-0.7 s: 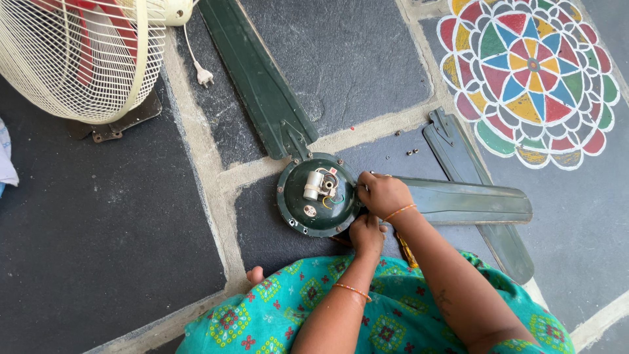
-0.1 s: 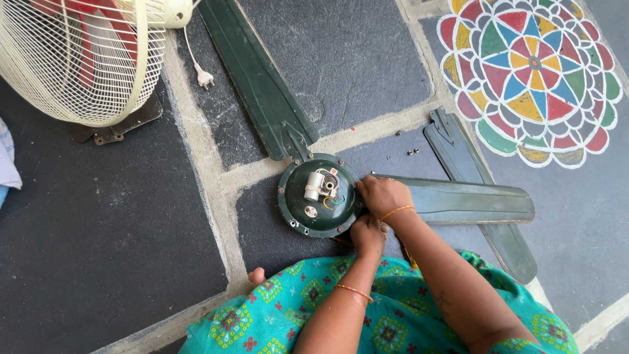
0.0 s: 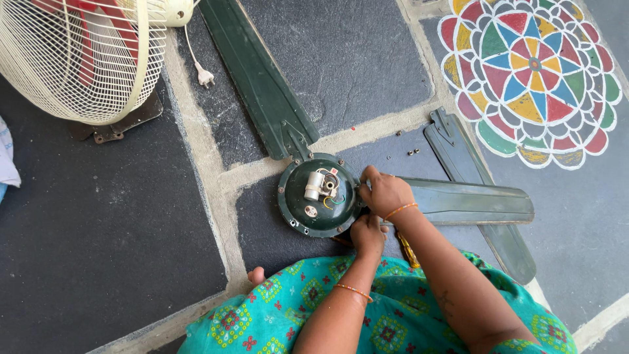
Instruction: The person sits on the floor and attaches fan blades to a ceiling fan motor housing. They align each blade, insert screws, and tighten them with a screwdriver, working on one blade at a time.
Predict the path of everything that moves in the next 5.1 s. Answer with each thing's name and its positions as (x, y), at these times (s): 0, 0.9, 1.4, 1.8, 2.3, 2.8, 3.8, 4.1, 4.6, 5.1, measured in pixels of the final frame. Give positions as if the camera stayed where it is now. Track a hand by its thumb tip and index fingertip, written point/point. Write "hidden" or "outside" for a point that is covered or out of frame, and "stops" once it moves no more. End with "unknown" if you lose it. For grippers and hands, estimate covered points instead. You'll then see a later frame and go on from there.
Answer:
right hand: (363, 185)/(370, 184) (357, 187)/(370, 189) (359, 186)/(363, 187) (364, 189)/(362, 186) (361, 187)/(363, 184) (361, 190)/(365, 190) (365, 182)/(367, 180) (409, 151)/(409, 140) (411, 140)/(405, 140) (427, 176)/(416, 174)

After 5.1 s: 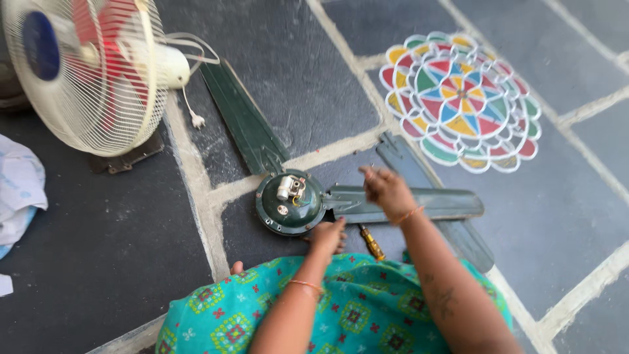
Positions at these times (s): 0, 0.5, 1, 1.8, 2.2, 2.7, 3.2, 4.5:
dark green ceiling fan motor housing: (290, 202) (295, 213) (297, 207) (296, 203) (296, 203) (296, 202) stops
dark green fan blade: (407, 204) (420, 222) (415, 210) stops
left hand: (342, 218)/(343, 229) (282, 225)/(276, 228) (298, 235)/(259, 201) (300, 234)/(250, 210) (303, 214)/(265, 212) (302, 213)/(271, 217) (305, 211)/(274, 218) (307, 209)/(276, 216)
right hand: (369, 174)/(362, 175) (352, 206)/(349, 204) (337, 214)/(335, 208) (376, 185)/(369, 184) (373, 184)/(366, 181) (374, 182)/(368, 178) (336, 208)/(334, 203) (334, 209)/(338, 205)

